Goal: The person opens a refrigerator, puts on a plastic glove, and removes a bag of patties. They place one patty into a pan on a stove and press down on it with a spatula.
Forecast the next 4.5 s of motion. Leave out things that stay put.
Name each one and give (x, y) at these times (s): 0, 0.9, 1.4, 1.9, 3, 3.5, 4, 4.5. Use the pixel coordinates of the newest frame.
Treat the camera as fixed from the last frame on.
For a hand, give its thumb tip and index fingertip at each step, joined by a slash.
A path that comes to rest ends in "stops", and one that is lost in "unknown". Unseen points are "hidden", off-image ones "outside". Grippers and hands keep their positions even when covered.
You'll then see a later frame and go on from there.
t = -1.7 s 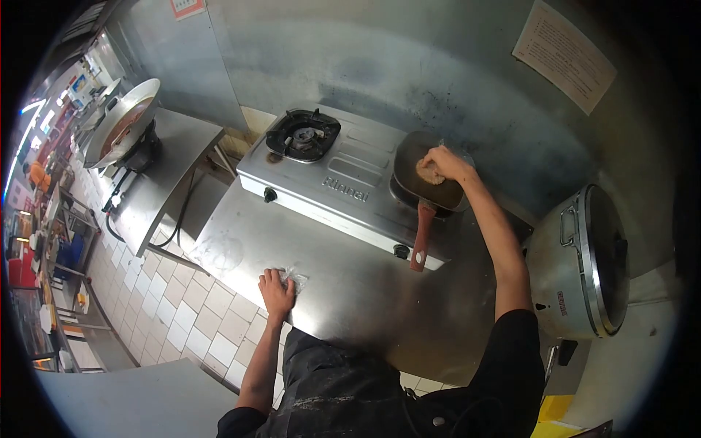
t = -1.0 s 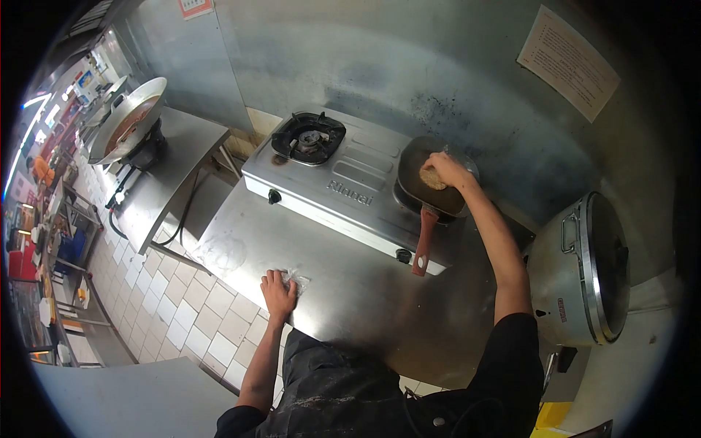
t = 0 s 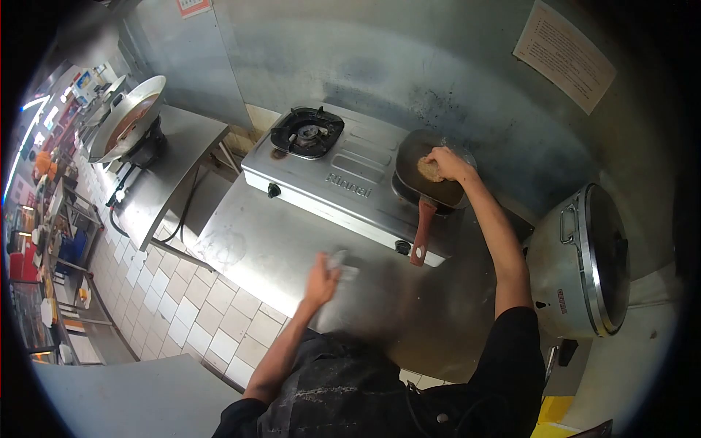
round patty: (429, 169) (434, 183) (433, 179) (432, 167) stops
clear plastic wrapper: (343, 266) (426, 262) (427, 263) (413, 291) (296, 353) (246, 430) outside (166, 392)
left hand: (333, 267)/(326, 259) (423, 246)/(423, 247) (426, 248)/(422, 249) (408, 274)/(412, 273) (291, 354)/(299, 342) outside/(252, 417) outside (179, 394)/(174, 382)
right hand: (439, 169)/(426, 159) (440, 190)/(429, 177) (439, 181)/(429, 170) (437, 164)/(429, 153) (295, 361)/(287, 348) (246, 430)/(230, 427) outside (155, 394)/(154, 390)

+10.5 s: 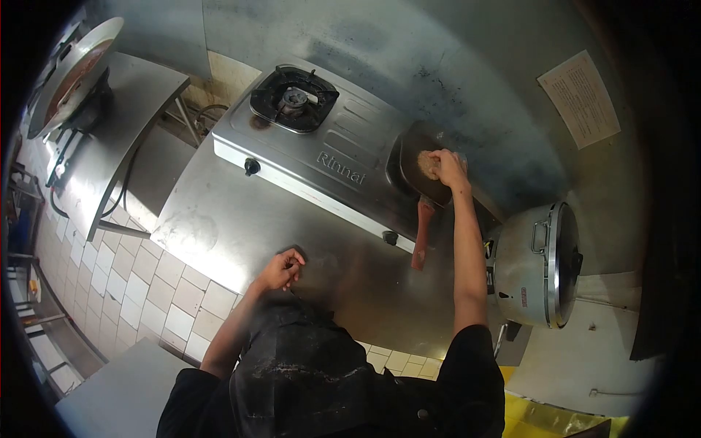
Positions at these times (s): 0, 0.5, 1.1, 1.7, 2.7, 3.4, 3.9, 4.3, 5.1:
round patty: (428, 164) (429, 164) (421, 173) (417, 174) (416, 169) (425, 155) (429, 152) (445, 163) (435, 169)
left hand: (295, 268)/(301, 264) (400, 262)/(393, 270) (423, 248)/(428, 264) stops
right hand: (433, 170)/(430, 156) (430, 171)/(432, 155) (422, 178)/(425, 163) (415, 180)/(421, 166) (420, 181)/(420, 160) (427, 168)/(427, 148) (432, 162)/(432, 146) (445, 174)/(448, 158) (437, 180)/(439, 163)

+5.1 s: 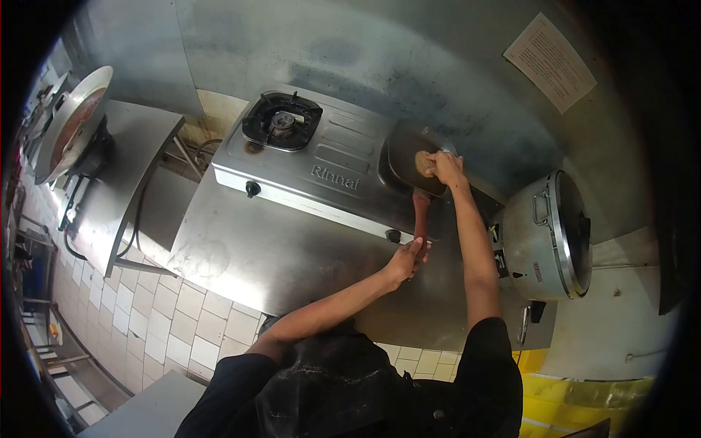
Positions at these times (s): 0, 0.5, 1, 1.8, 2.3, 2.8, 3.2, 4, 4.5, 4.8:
left hand: (421, 237)/(429, 249) (423, 237)/(430, 250) (419, 260)/(428, 264) (390, 231)/(397, 238) (390, 232)/(398, 232) (419, 391)/(414, 391) (453, 407)/(452, 404) (496, 368)/(499, 367) (396, 404)/(400, 400) (332, 414)/(329, 411)
right hand: (428, 173)/(428, 157) (422, 168)/(420, 151) (445, 168)/(449, 161) (404, 335)/(400, 341) (352, 401)/(347, 402) (387, 409)/(388, 410) (428, 395)/(424, 394) (491, 372)/(500, 371) (465, 365)/(471, 357) (374, 402)/(369, 399)

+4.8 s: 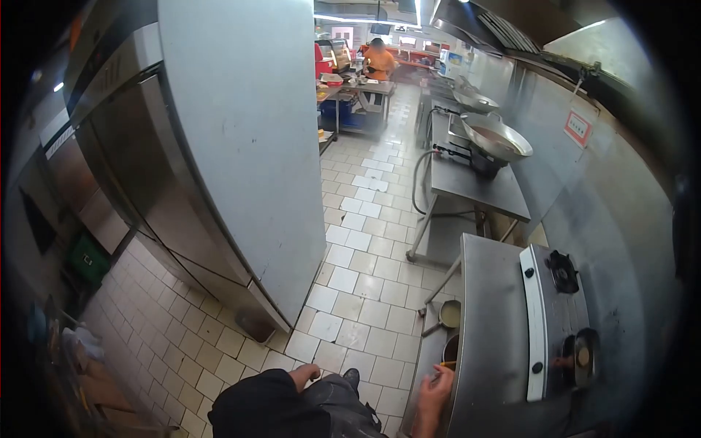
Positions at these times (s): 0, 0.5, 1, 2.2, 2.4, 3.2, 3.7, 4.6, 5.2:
left hand: (317, 381)/(318, 379) (360, 352)/(361, 353) (372, 378)/(371, 377) (380, 373)/(377, 373) (382, 373)/(380, 374) (376, 377)/(373, 377) stops
right hand: (431, 381)/(441, 372) (538, 336)/(546, 313) (596, 353)/(599, 344) (580, 358)/(584, 352) (580, 358)/(584, 352) (587, 362)/(591, 353) (579, 362)/(585, 352) stops

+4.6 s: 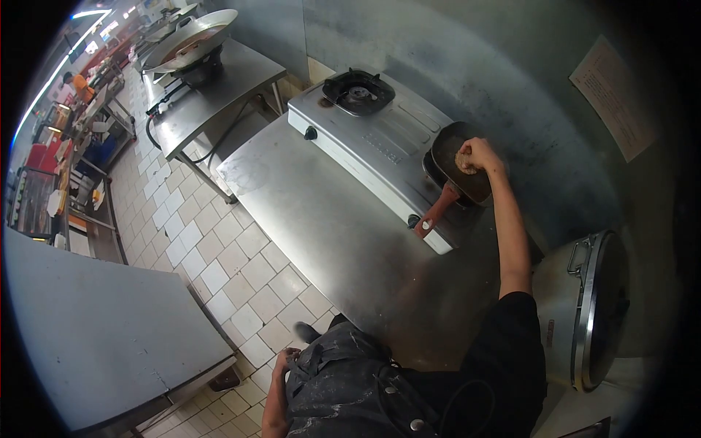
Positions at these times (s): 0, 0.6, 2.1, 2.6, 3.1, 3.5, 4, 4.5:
metal tongs: hidden hidden hidden hidden hidden hidden (511, 405) (499, 396)
left hand: (298, 353)/(298, 351) (298, 353)/(299, 352) (293, 346)/(293, 342) (282, 356)/(280, 351) (270, 367)/(270, 365) (270, 371)/(269, 365) (305, 340)/(306, 337) (334, 347)/(334, 341)
right hand: (466, 165)/(463, 153) (466, 168)/(465, 156) (416, 220)/(404, 222) (310, 261)/(311, 263) (271, 314)/(277, 314) (384, 326)/(384, 322) (497, 420)/(507, 422) (493, 411)/(496, 411)

